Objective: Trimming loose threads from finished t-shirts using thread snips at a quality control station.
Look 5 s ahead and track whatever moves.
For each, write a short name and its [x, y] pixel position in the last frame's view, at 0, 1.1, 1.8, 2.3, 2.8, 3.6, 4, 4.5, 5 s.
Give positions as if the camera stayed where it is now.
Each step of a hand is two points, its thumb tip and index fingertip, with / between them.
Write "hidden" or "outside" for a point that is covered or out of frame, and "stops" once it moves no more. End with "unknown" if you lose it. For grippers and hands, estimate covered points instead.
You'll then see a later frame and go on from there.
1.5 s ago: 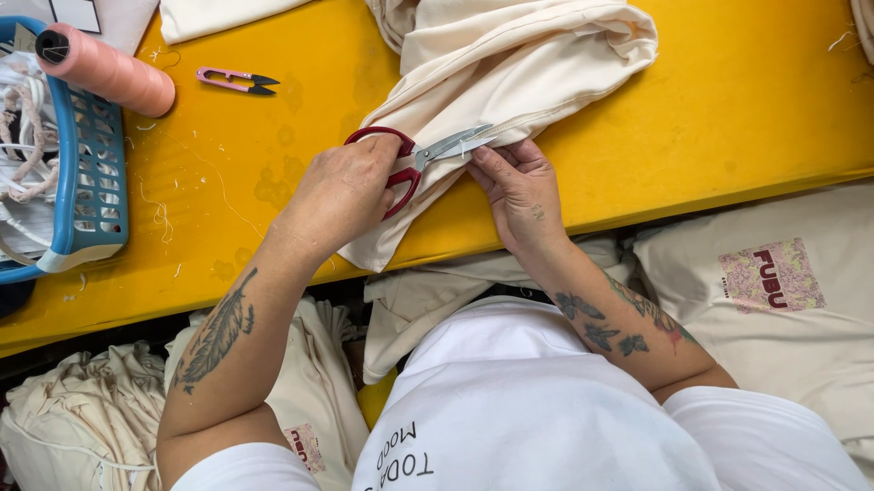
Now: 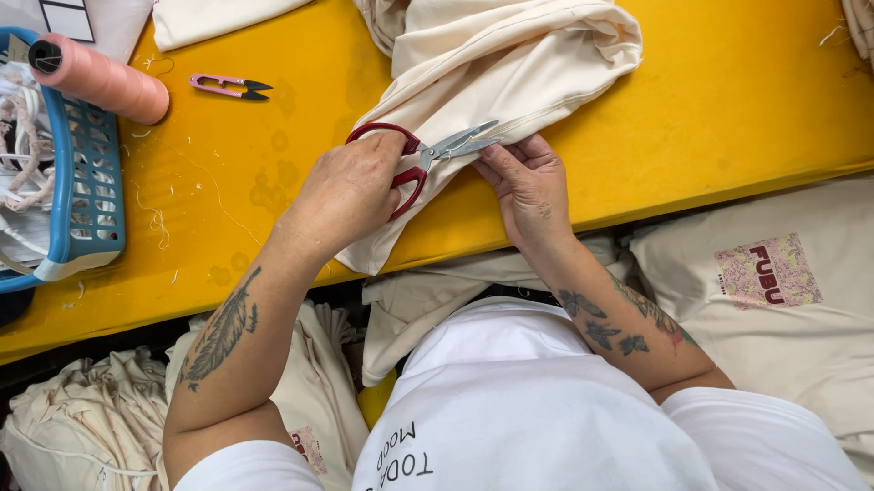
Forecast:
red-handled scissors: [423, 155] [455, 132] [463, 129] [448, 129] [469, 130] [462, 126] [477, 122] [432, 102] [238, 133]
cream FUBU t-shirt: [489, 82] [494, 71] [495, 70] [494, 69] [495, 68] [496, 67] [496, 66] [498, 72] [471, 98]
left hand: [390, 192]/[400, 153] [406, 173]/[419, 136] [411, 172]/[422, 139] [405, 176]/[412, 140] [415, 172]/[426, 135] [408, 172]/[420, 135] [420, 169]/[432, 131] [398, 156]/[388, 132] [324, 99]/[314, 80]
right hand: [482, 144]/[493, 129] [504, 133]/[514, 113] [505, 132]/[516, 117] [507, 130]/[521, 112] [503, 132]/[516, 115] [529, 113]/[528, 105] [527, 112]/[524, 109] [528, 110]/[524, 106] [465, 174]/[466, 168]

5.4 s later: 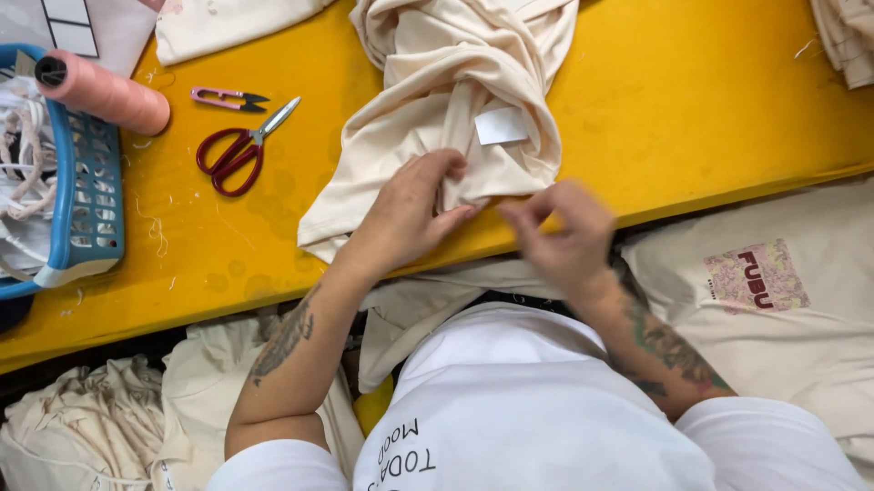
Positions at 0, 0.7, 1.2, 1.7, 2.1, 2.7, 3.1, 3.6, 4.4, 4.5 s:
red-handled scissors: [253, 139] [253, 139] [253, 139] [254, 128] [406, 141] [480, 129] [485, 124] [478, 120] [468, 133] [468, 134]
cream FUBU t-shirt: [448, 109] [474, 106] [448, 114] [449, 115] [467, 104] [469, 93] stops
left hand: [481, 215]/[463, 174] [403, 209]/[404, 197] [347, 194]/[347, 181] [248, 171]/[231, 164] [394, 196]/[390, 149] [427, 184]/[439, 133] [430, 178]/[441, 133] [432, 175]/[438, 137] [422, 181]/[434, 139] [422, 181]/[435, 141]
right hand: [498, 196]/[524, 207] [687, 34]/[661, 12] [548, 102]/[552, 81] [530, 96]/[530, 82] [519, 98]/[527, 88] [531, 103]/[537, 92] [530, 106]/[537, 94] [535, 98]/[540, 91] [522, 112]/[535, 93] [521, 112]/[535, 92]

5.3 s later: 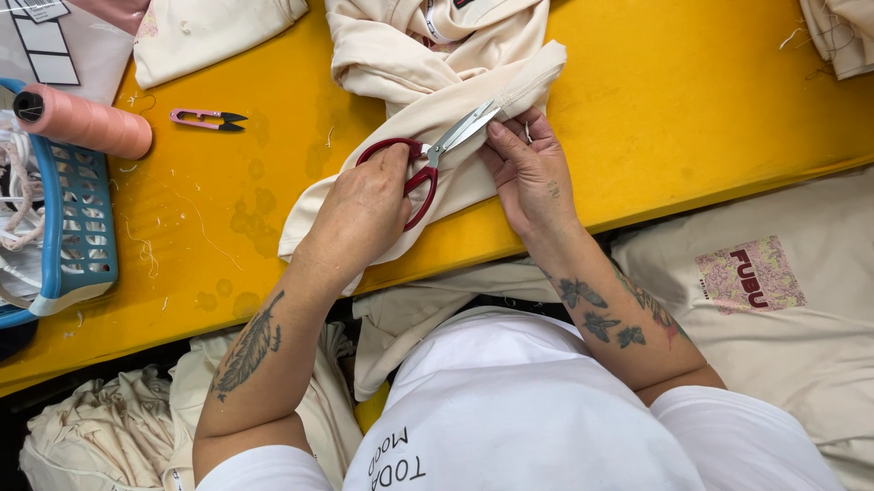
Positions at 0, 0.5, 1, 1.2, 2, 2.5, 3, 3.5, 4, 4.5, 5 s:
red-handled scissors: [430, 154] [438, 150] [334, 135] [213, 166] [172, 211] stops
cream FUBU t-shirt: [437, 106] [437, 101] [429, 112] [418, 123] [510, 184] [433, 173] [445, 134] [466, 95] [469, 77] [450, 89] [422, 184]
left hand: [400, 198]/[405, 158] [401, 191]/[408, 160] [336, 176]/[320, 156] [220, 200]/[196, 188] [371, 174]/[375, 153] [376, 125]/[384, 67] [211, 181]/[199, 173] [193, 172]/[177, 161] [219, 176]/[221, 156] [191, 183]/[198, 165] [182, 236]/[165, 221]
right hand: [489, 124]/[504, 103] [489, 125]/[502, 104] [526, 104]/[506, 101] [487, 137]/[488, 122] [784, 183]/[772, 178] [536, 146]/[562, 122] [687, 36]/[672, 37] outside outside outside [620, 36]/outside

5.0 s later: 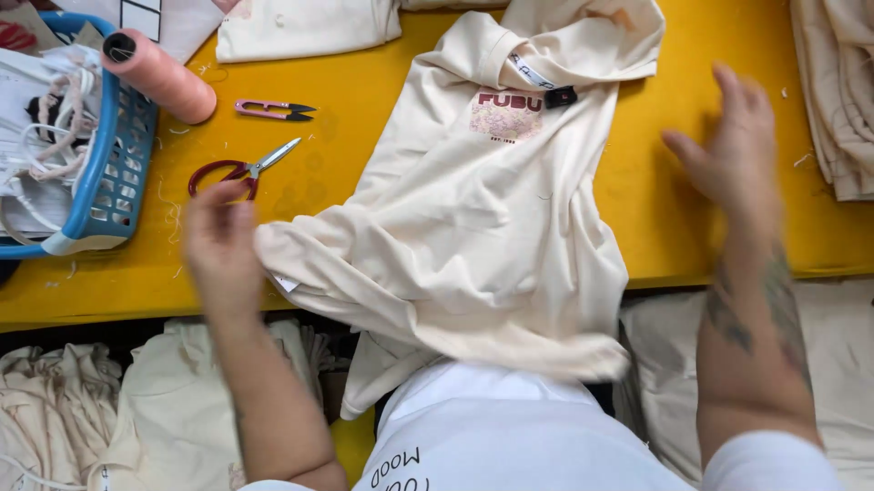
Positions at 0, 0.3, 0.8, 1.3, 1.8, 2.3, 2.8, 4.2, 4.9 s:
red-handled scissors: [250, 173] [250, 173] [250, 173] [250, 173] [250, 173] [250, 173] [250, 173] [327, 147] [477, 211]
cream FUBU t-shirt: [485, 211] [492, 204] [529, 300] [537, 184] [485, 192] [466, 221] [466, 214] [454, 216] [463, 202]
left hand: [248, 208]/[238, 189] [508, 217]/[479, 123] [586, 271]/[615, 245] [491, 102]/[513, 50] [644, 218]/[621, 198] [477, 150]/[472, 135] [458, 157]/[459, 131] [351, 204]/[344, 187] [501, 241]/[461, 226]
right hand: [673, 129]/[705, 82] [633, 55]/[636, 58] [750, 208]/[812, 141] [723, 11]/outside [658, 211]/[674, 214] [669, 153]/[675, 133] [646, 163]/[636, 151] [550, 218]/[575, 187] [554, 214]/[581, 190]

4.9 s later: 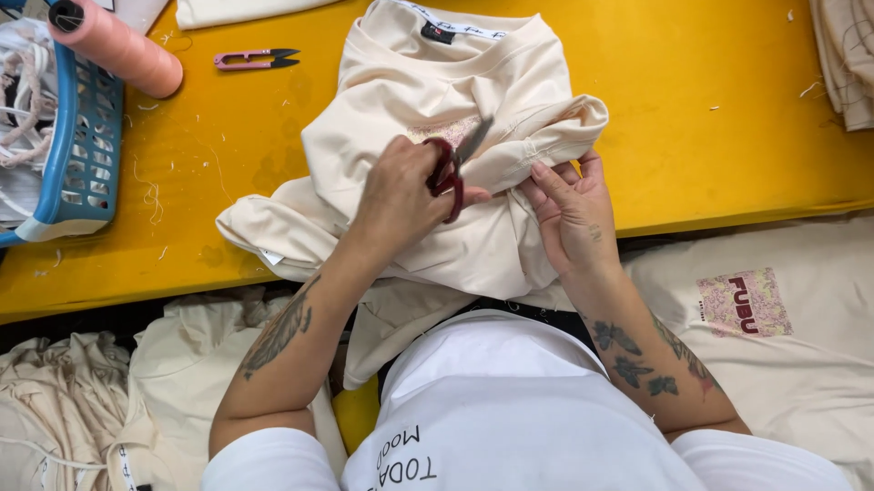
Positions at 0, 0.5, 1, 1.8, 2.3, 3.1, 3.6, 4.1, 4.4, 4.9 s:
red-handled scissors: [453, 161] [448, 193] [465, 177] [462, 175] [463, 170] [398, 15] [396, 19] [395, 16] stops
cream FUBU t-shirt: [444, 157] [438, 158] [438, 157] [431, 154] [431, 152] [427, 164] [433, 167] [432, 161] stops
left hand: [484, 194]/[441, 182] [430, 224]/[428, 192] [442, 204]/[439, 179] [436, 202]/[429, 182] [434, 194]/[430, 170] [383, 50]/[380, 34] [388, 55]/[379, 29] [379, 57]/[375, 34] [371, 54]/[375, 37] [362, 50]/[364, 46]
right hand: [538, 162]/[567, 136] [539, 159]/[566, 134] [539, 157]/[570, 132] [533, 151]/[561, 126] [523, 150]/[546, 125] outside outside outside stops

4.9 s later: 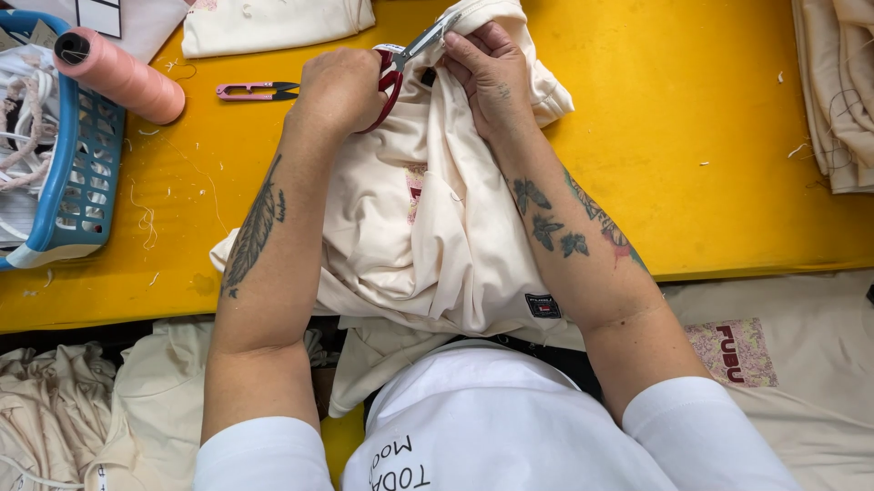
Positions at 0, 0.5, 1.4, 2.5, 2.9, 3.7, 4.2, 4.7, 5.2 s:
red-handled scissors: [397, 61] [397, 58] [414, 35] [420, 18] [392, 54] [398, 53] [331, 30] [336, 76] [385, 111]
left hand: [369, 90]/[371, 86] [367, 83]/[366, 84] [390, 60]/[390, 35] [410, 51]/[401, 33] [372, 90]/[373, 46] [368, 84]/[373, 67] [326, 59]/[318, 58] [347, 102]/[349, 98] [414, 135]/[416, 121]
right hand: [446, 38]/[452, 20] [466, 19]/[465, 13] [466, 21]/[474, 6] [470, 16]/[465, 9] [448, 37]/[454, 13] [448, 35]/[450, 13] outside [388, 116]/[392, 96] [586, 3]/outside

